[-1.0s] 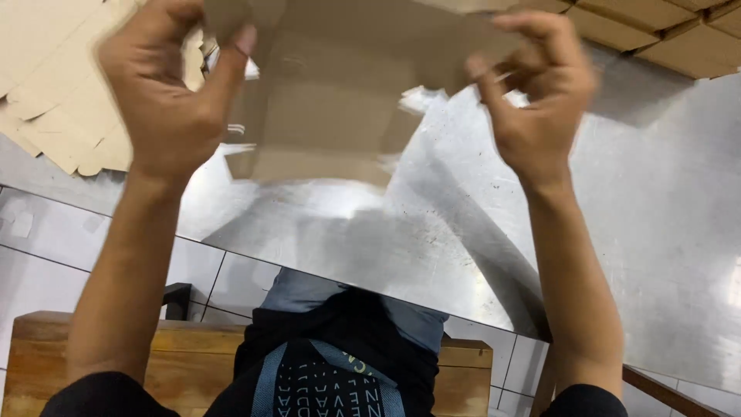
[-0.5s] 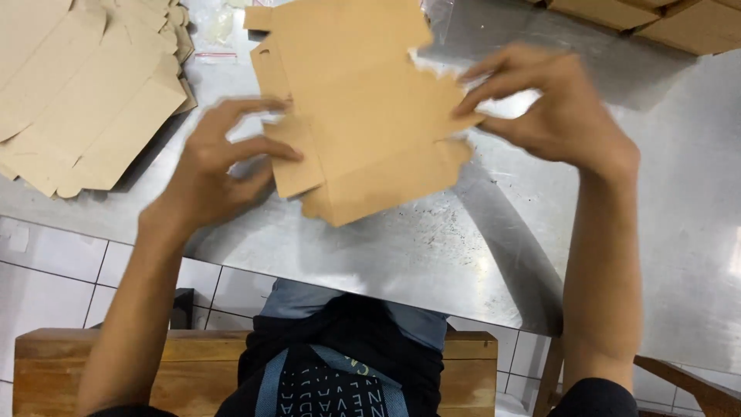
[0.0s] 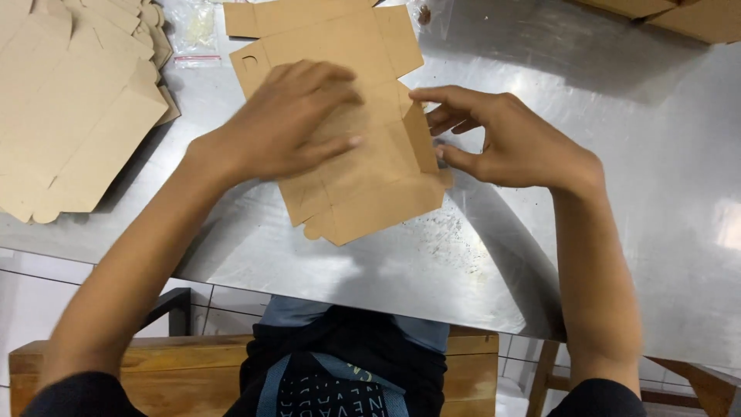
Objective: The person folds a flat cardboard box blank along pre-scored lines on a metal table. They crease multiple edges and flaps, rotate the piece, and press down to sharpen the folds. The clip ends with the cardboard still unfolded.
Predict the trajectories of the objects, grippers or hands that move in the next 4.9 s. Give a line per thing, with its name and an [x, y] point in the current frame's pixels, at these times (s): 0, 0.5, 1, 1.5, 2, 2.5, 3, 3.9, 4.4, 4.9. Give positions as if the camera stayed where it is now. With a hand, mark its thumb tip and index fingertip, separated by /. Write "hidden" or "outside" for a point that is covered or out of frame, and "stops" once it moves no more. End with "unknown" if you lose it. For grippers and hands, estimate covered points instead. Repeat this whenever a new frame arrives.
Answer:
left hand: [358, 143]/[360, 105] [377, 141]/[385, 75] [378, 140]/[384, 79] [378, 142]/[384, 79] [378, 143]/[384, 80] [378, 142]/[384, 79] [379, 143]/[385, 80] [378, 143]/[384, 80] [366, 152]/[379, 86] [307, 198]/[292, 141]
right hand: [442, 156]/[408, 98] [397, 169]/[396, 59] [397, 149]/[398, 62] [393, 121]/[396, 65] [403, 169]/[398, 62] [398, 148]/[398, 63] [395, 117]/[398, 67] [406, 165]/[398, 64] [396, 129]/[398, 64] [396, 125]/[396, 66]

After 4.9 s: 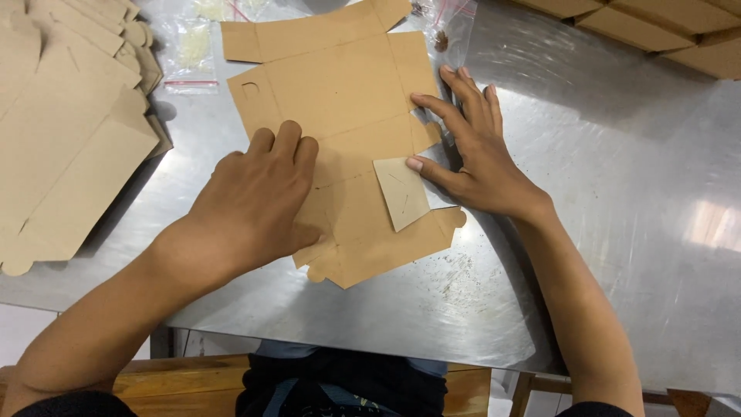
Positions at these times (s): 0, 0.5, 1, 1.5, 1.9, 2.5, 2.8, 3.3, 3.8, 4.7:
left hand: [312, 233]/[297, 174] [297, 245]/[292, 177] [290, 202]/[306, 158] [302, 194]/[319, 154] [287, 235]/[288, 171] [300, 234]/[294, 167] [320, 183]/[305, 162] [326, 193]/[298, 163] [316, 195]/[277, 170] [287, 176]/[289, 148]
right hand: [411, 162]/[413, 101] [408, 167]/[373, 136] [353, 214]/[319, 192] [353, 215]/[321, 194] [351, 214]/[320, 194] [352, 212]/[320, 192] [353, 212]/[322, 184] [352, 212]/[324, 186] [350, 211]/[321, 187] [348, 215]/[317, 196]

